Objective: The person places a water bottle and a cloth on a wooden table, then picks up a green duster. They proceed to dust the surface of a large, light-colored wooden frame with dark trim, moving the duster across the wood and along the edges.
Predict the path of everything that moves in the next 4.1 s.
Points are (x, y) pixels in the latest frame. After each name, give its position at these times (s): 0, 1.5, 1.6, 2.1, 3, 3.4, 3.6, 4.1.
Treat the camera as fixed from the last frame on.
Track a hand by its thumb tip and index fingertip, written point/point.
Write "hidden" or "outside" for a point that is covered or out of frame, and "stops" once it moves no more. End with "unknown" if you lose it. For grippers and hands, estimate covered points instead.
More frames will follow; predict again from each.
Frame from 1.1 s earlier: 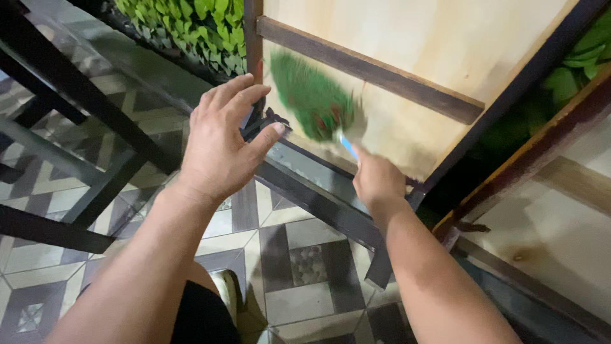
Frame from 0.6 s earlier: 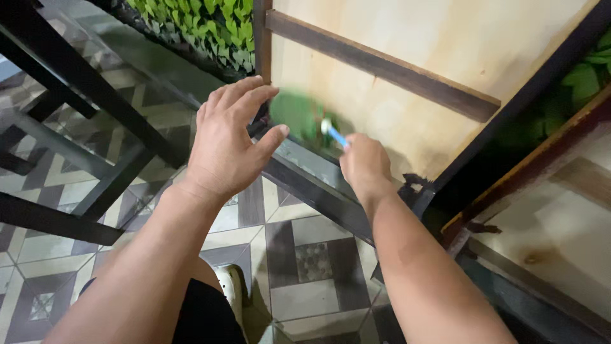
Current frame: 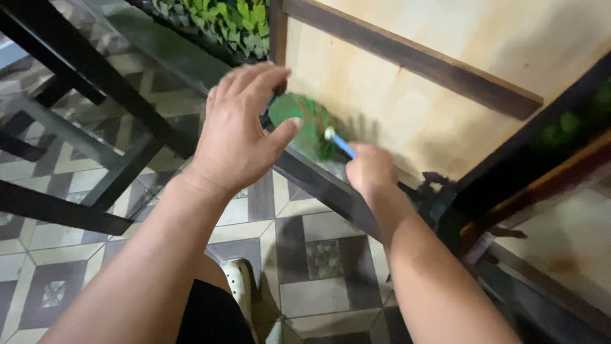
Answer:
green duster with blue handle: (308, 125) (409, 200) (412, 197) (411, 183) (276, 178) (212, 113) (282, 99) (283, 74)
left hand: (295, 122)/(282, 62) (331, 166)/(335, 110) (331, 168)/(337, 114) (336, 170)/(340, 112) (303, 141)/(300, 92) (294, 134)/(290, 89) (279, 123)/(280, 79) outside
right hand: (356, 160)/(350, 144) (501, 269)/(484, 248) (513, 264)/(497, 245) (479, 269)/(464, 250) (306, 192)/(299, 180) (311, 184)/(303, 170) (330, 167)/(319, 141) (349, 161)/(332, 128)

